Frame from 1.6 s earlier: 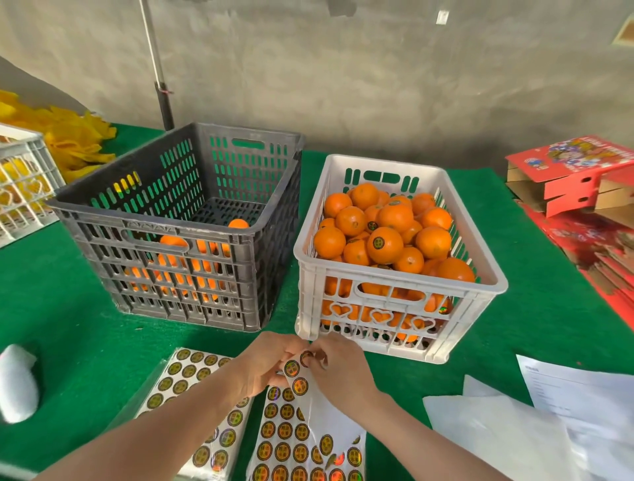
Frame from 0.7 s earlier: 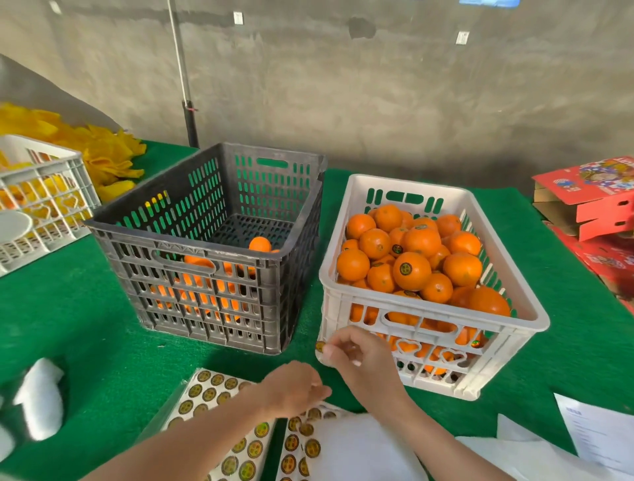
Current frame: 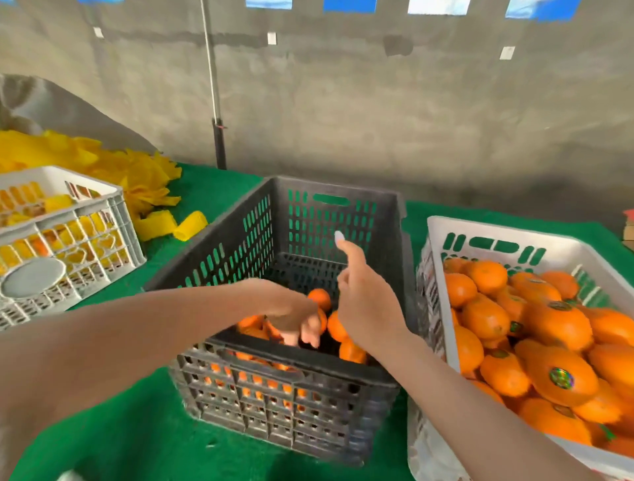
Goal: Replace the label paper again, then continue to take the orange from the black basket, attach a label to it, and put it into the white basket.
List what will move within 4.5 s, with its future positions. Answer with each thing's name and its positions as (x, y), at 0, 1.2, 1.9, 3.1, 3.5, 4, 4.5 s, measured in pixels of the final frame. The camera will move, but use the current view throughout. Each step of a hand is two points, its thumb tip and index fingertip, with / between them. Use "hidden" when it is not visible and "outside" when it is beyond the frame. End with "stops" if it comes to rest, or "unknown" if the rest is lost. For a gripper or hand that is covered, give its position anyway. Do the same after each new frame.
orange: (284, 326) (384, 259) (472, 325) hidden hidden hidden hidden
round label sticker: (339, 238) (419, 284) (543, 360) hidden hidden hidden hidden
left hand: (302, 347)/(313, 340) (385, 239)/(392, 244) (469, 293)/(466, 313) (520, 353)/(518, 374) (499, 438)/(506, 418) outside outside
right hand: (344, 282)/(338, 228) (419, 279)/(426, 292) (524, 353)/(562, 331) (632, 318)/(624, 305) outside outside outside

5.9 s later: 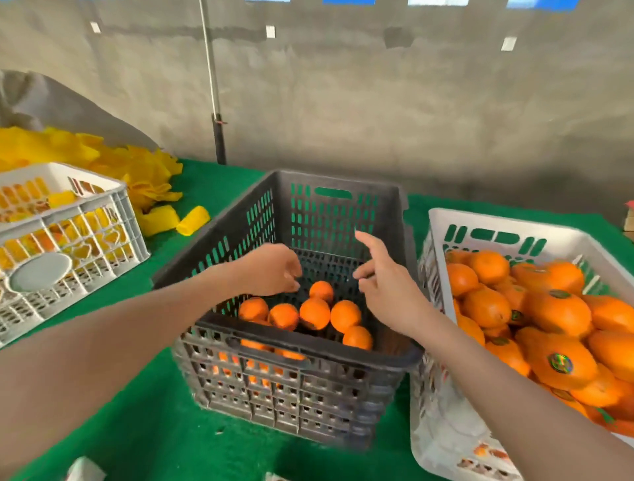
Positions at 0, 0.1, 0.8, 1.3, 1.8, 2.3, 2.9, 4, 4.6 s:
orange: (314, 313) (314, 313) (331, 301) (414, 263) (611, 403) outside (623, 337) (527, 267) (527, 267)
round label sticker: (356, 230) (353, 231) (380, 218) (512, 196) outside outside outside (530, 268) (530, 268)
left hand: (300, 281)/(301, 269) (317, 296)/(318, 278) (348, 288)/(334, 293) (431, 259)/(422, 266) outside/(595, 363) outside/(629, 404) (549, 329)/(567, 345) (530, 396)/(533, 371) outside
right hand: (359, 277)/(351, 225) (359, 280)/(350, 226) (369, 276)/(376, 217) (418, 301)/(491, 202) outside outside (578, 358)/(631, 300) outside outside

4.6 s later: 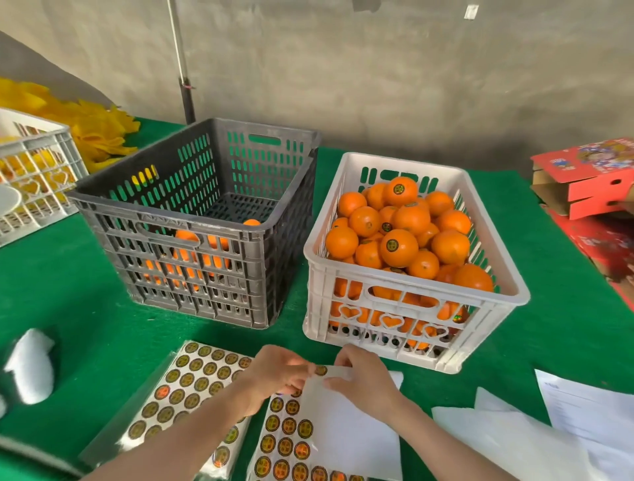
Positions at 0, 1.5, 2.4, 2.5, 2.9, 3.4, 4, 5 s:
nearly empty label sheet: (350, 426) (313, 361) hidden hidden hidden hidden hidden hidden
orange: hidden hidden (181, 241) (191, 221) (181, 129) (247, 147) (300, 171) (432, 178)
round label sticker: (321, 370) (255, 177) (233, 146) (236, 148) (234, 146) (277, 166) (323, 189) (436, 177)
left hand: (316, 367)/(315, 368) (226, 251)/(229, 261) (184, 258)/(217, 249) (194, 241)/(223, 226) (198, 133)/(231, 155) (271, 139)/(297, 167) (325, 153)/(329, 200) (354, 231)/(356, 228)
right hand: (321, 376)/(335, 369) (266, 197)/(261, 183) (243, 173)/(237, 143) (242, 168)/(238, 149) (244, 147)/(235, 148) (286, 165)/(283, 169) (320, 185)/(328, 186) (421, 189)/(451, 169)

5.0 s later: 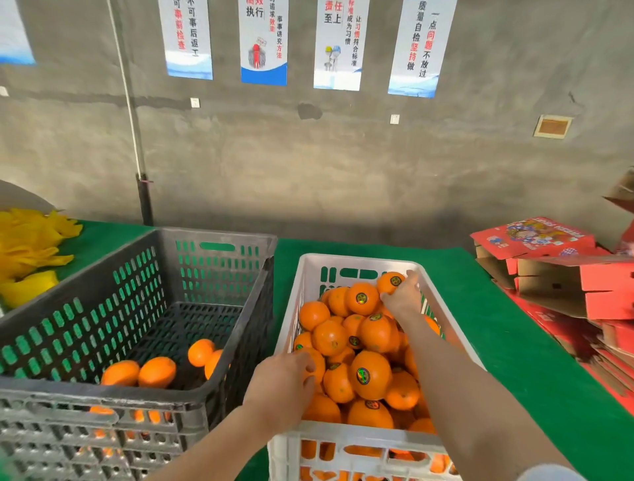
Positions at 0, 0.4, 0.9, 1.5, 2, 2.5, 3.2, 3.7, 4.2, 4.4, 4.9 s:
orange: (209, 363) (209, 363) (209, 363) (209, 363) (209, 363) (209, 363) (209, 363) (209, 363) (209, 363) (212, 363) (182, 316)
round label sticker: hidden hidden hidden hidden hidden hidden outside (215, 373) (192, 273) (195, 282) (194, 283)
left hand: (318, 363)/(320, 357) (315, 360)/(316, 358) (276, 452)/(282, 413) outside outside outside outside outside (156, 353)/(171, 337) (205, 366)/(222, 347) (190, 316)/(199, 311)
right hand: (382, 293)/(408, 269) (394, 293)/(389, 280) outside outside outside outside outside (220, 393)/(211, 377) (203, 310)/(190, 272) (202, 315)/(195, 279) (195, 288)/(193, 285)

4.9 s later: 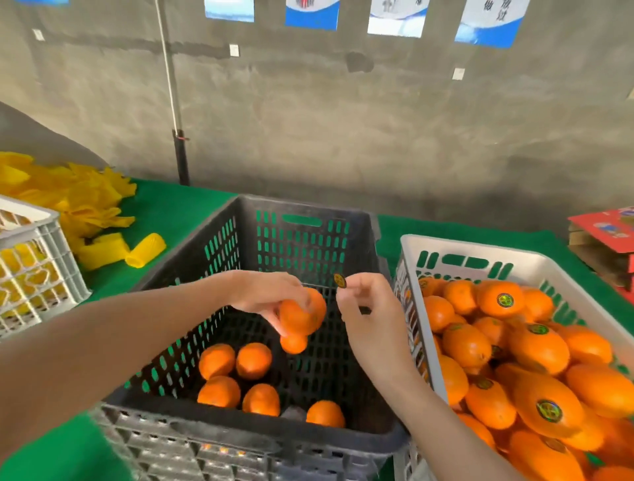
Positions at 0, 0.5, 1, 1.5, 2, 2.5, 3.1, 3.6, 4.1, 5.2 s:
orange: (302, 311) (348, 315) (502, 410) outside (513, 351) (543, 372) (543, 372) (543, 372) (543, 372) hidden
round label sticker: (340, 281) (383, 342) (520, 423) outside (494, 342) hidden hidden hidden hidden hidden
round label sticker: hidden hidden hidden hidden hidden hidden outside outside outside (316, 269)
left hand: (315, 313)/(314, 304) (349, 279)/(371, 295) (526, 363)/(492, 363) (565, 423)/(538, 438) (473, 391)/(476, 376) (486, 412)/(478, 387) outside outside outside (285, 350)/(297, 327)
right hand: (340, 287)/(341, 285) (381, 338)/(388, 357) (510, 411)/(536, 430) outside/(580, 432) (513, 361)/(547, 304) outside outside outside outside (339, 313)/(315, 266)

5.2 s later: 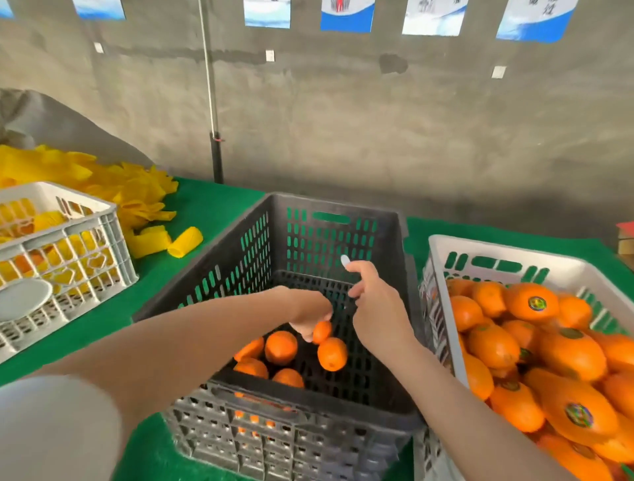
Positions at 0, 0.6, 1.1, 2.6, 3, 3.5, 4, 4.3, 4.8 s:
orange: (320, 330) (347, 280) (388, 302) (620, 327) (595, 329) stops
round label sticker: (345, 261) (371, 262) (417, 313) outside hidden hidden hidden hidden hidden
left hand: (312, 338)/(324, 318) (346, 303)/(363, 260) (391, 286)/(401, 257) (535, 406)/(534, 418) (525, 401)/(524, 420) outside outside outside outside
right hand: (365, 303)/(344, 258) (369, 268)/(371, 265) (422, 309)/(411, 317) (604, 339)/outside outside outside outside outside outside

